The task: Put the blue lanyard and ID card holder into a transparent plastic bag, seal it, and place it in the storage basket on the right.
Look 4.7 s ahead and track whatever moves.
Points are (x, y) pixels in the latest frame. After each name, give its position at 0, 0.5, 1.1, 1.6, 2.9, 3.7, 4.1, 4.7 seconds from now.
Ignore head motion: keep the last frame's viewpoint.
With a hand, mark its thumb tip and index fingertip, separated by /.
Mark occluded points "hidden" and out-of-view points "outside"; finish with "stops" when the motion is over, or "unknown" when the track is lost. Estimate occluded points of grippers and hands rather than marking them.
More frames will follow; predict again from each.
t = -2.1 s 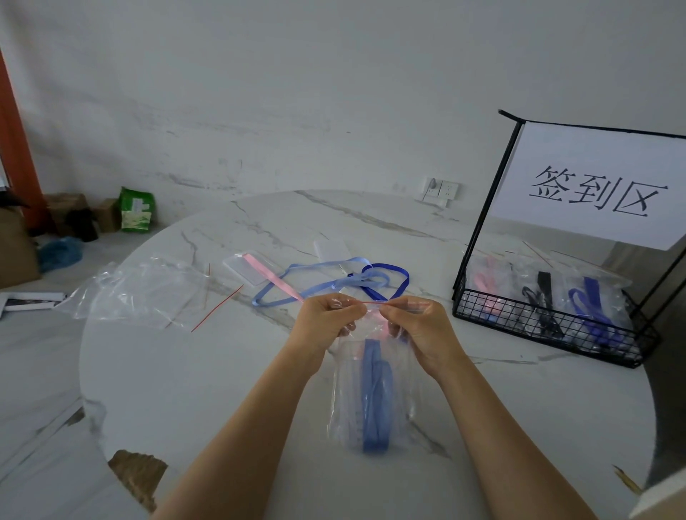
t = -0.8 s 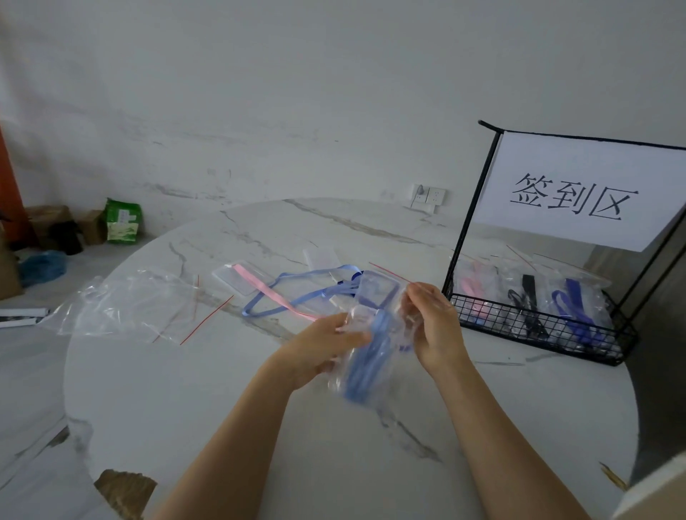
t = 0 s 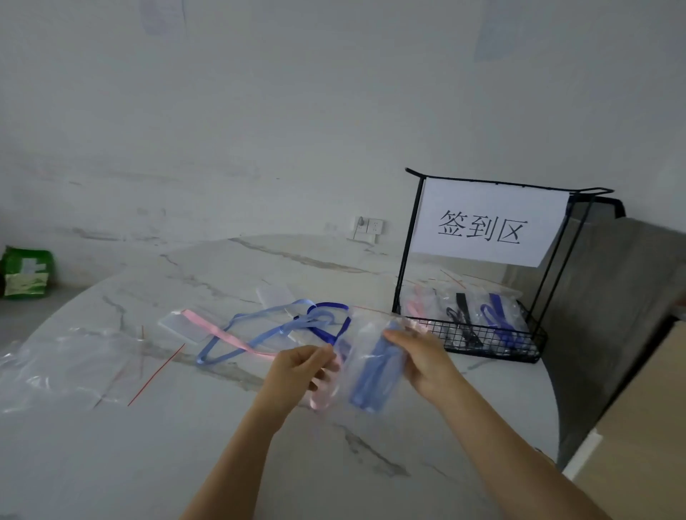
clear zip bag with light blue lanyard and card holder: (375, 365) (482, 307) (466, 302) (455, 312) stops
ID card holder with dark blue lanyard: (277, 299) (277, 299) (277, 299) (277, 299) (277, 299) (272, 297) (281, 297) (329, 262)
left hand: (328, 349)/(337, 365) (293, 357)/(290, 348) (284, 357)/(266, 339) (281, 358)/(264, 341) (250, 359)/(250, 366) (256, 361)/(253, 357) (256, 360)/(253, 354) (251, 363)/(252, 363)
right hand: (379, 337)/(383, 326) (495, 286)/(507, 297) (459, 281)/(460, 278) (450, 297)/(459, 293) (305, 287)/(301, 291) (298, 315)/(299, 311) (306, 289)/(307, 291) (369, 212)/(350, 210)

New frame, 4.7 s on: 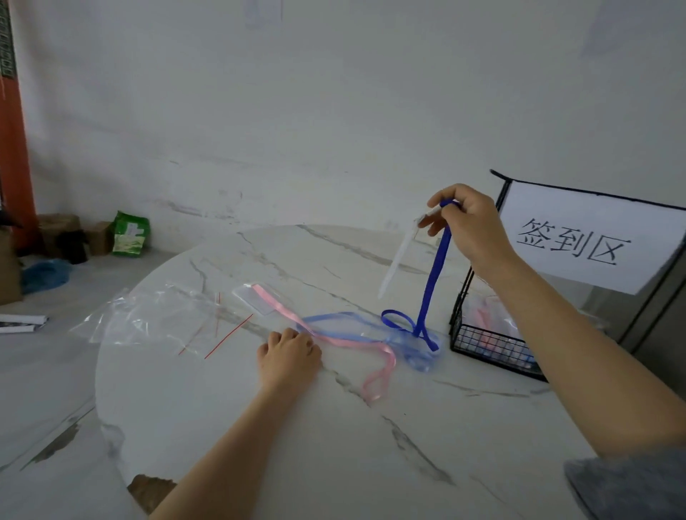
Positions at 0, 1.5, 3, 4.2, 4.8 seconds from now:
ID card holder with dark blue lanyard: (400, 257) (391, 319) (323, 300) (385, 356) (378, 353)
left hand: (310, 342)/(310, 343) (369, 305)/(379, 324) (320, 315)/(320, 316) (364, 341)/(377, 345) (358, 339)/(366, 341)
right hand: (449, 211)/(430, 207) (434, 313)/(413, 282) (362, 343)/(357, 360) (455, 293)/(453, 288) (467, 306)/(456, 291)

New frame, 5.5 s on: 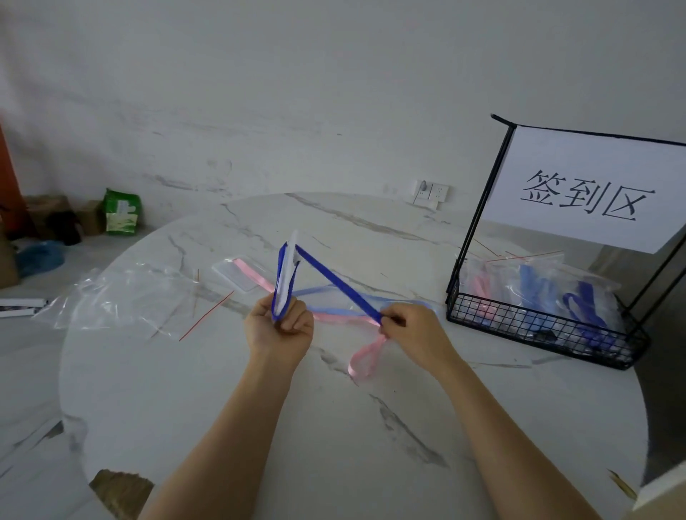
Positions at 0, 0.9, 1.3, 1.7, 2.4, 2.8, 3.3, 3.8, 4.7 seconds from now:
ID card holder with dark blue lanyard: (286, 279) (343, 300) (374, 320) (370, 342) (361, 342) (359, 346) (359, 347) (373, 339) (393, 359)
clear zip bag with red seal strip: (161, 306) (161, 306) (161, 306) (161, 306) (161, 306) (161, 306) (167, 303) (271, 232) (338, 305)
left hand: (286, 297)/(279, 305) (324, 303)/(331, 305) (357, 318)/(366, 328) (359, 334)/(361, 332) (290, 290)/(302, 281) (196, 284)/(174, 265) (195, 313)/(198, 302) (277, 237)/(273, 215) (360, 318)/(350, 288)
right hand: (385, 320)/(373, 323) (371, 315)/(376, 322) (389, 301)/(394, 302) (379, 317)/(377, 281) (376, 324)/(373, 312) (372, 326)/(368, 307) (370, 328)/(367, 310) (378, 320)/(384, 278) (404, 341)/(376, 314)

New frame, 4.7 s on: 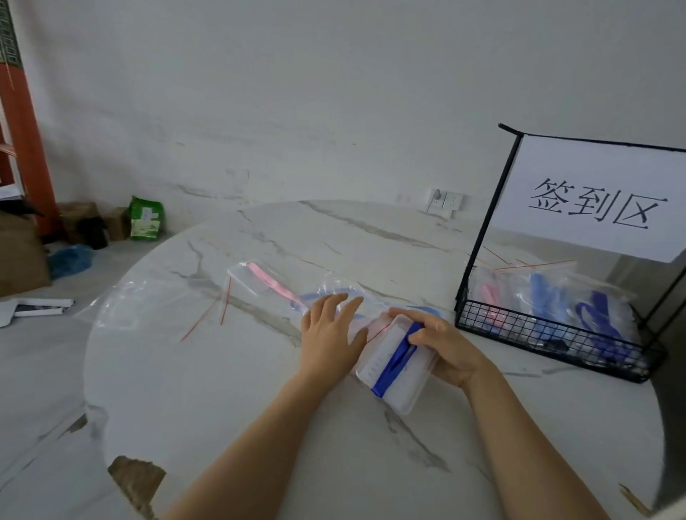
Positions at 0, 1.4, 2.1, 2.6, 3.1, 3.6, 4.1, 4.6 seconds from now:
ID card holder with dark blue lanyard: (398, 362) (393, 389) (400, 387) (403, 387) (402, 385) (406, 380) (414, 351) (401, 314)
clear zip bag with red seal strip: (345, 308) (343, 317) (336, 328) (332, 329) (323, 336) (332, 341) (319, 324) (320, 327)
left hand: (367, 321)/(358, 292) (334, 312)/(338, 315) (356, 324)/(355, 339) (341, 317)/(342, 312) (358, 317)/(349, 333) (356, 328)/(360, 334) (341, 304)/(344, 309) (349, 310)/(348, 315)
right hand: (409, 344)/(383, 318) (396, 365)/(367, 339) (405, 364)/(371, 333) (406, 366)/(375, 335) (407, 366)/(374, 334) (412, 356)/(377, 327) (420, 331)/(400, 304) (423, 309)/(441, 303)

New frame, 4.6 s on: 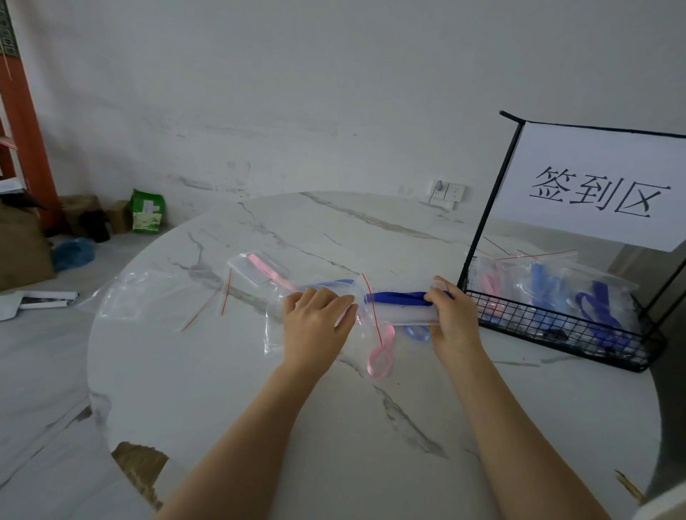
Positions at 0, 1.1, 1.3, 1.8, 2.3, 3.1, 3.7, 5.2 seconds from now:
ID card holder with dark blue lanyard: (401, 303) (392, 317) (391, 314) (382, 341) (366, 344) (359, 326) (340, 366) (357, 378)
clear zip bag with red seal strip: (319, 316) (338, 335) (347, 355) (357, 380) (358, 362) (357, 316) (344, 350) (353, 362)
left hand: (348, 300)/(347, 305) (376, 321)/(357, 268) (378, 335)/(357, 290) (384, 342)/(378, 336) (380, 325)/(372, 323) (333, 265)/(352, 269) (336, 281)/(349, 286) (331, 290)/(340, 294)
right hand: (422, 299)/(441, 293) (411, 302)/(411, 272) (404, 305)/(409, 261) (390, 321)/(383, 285) (377, 287)/(371, 272) (405, 273)/(396, 275) (391, 283)/(382, 297) (395, 297)/(392, 301)

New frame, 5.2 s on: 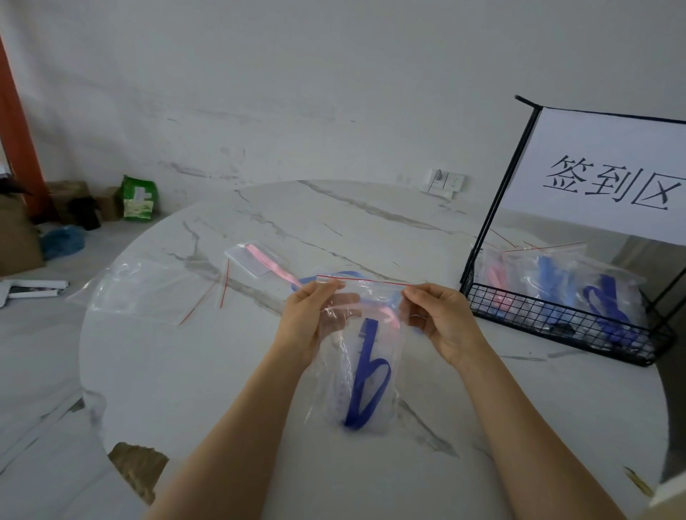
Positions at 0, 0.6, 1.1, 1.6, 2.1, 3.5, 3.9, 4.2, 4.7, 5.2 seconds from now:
ID card holder with dark blue lanyard: (362, 374) (361, 373) (362, 374) (364, 377) (368, 383) (371, 399) (373, 395) stops
clear zip bag with red seal strip: (358, 357) (356, 356) (358, 356) (361, 358) (362, 363) (366, 380) stops
left hand: (335, 283)/(345, 287) (334, 281)/(344, 288) (335, 280)/(345, 288) (339, 281)/(350, 289) (347, 283)/(359, 292) (370, 302)/(371, 309) (363, 301)/(364, 309) (365, 303)/(366, 310) (356, 297)/(368, 306) (354, 293)/(372, 310)
right hand: (402, 290)/(399, 295) (404, 290)/(400, 294) (406, 290)/(401, 297) (399, 295)/(393, 298) (392, 298)/(388, 300) (381, 306)/(381, 311) (383, 305)/(385, 310) (385, 307)/(387, 311) (387, 308)/(386, 312) (389, 302)/(385, 311)

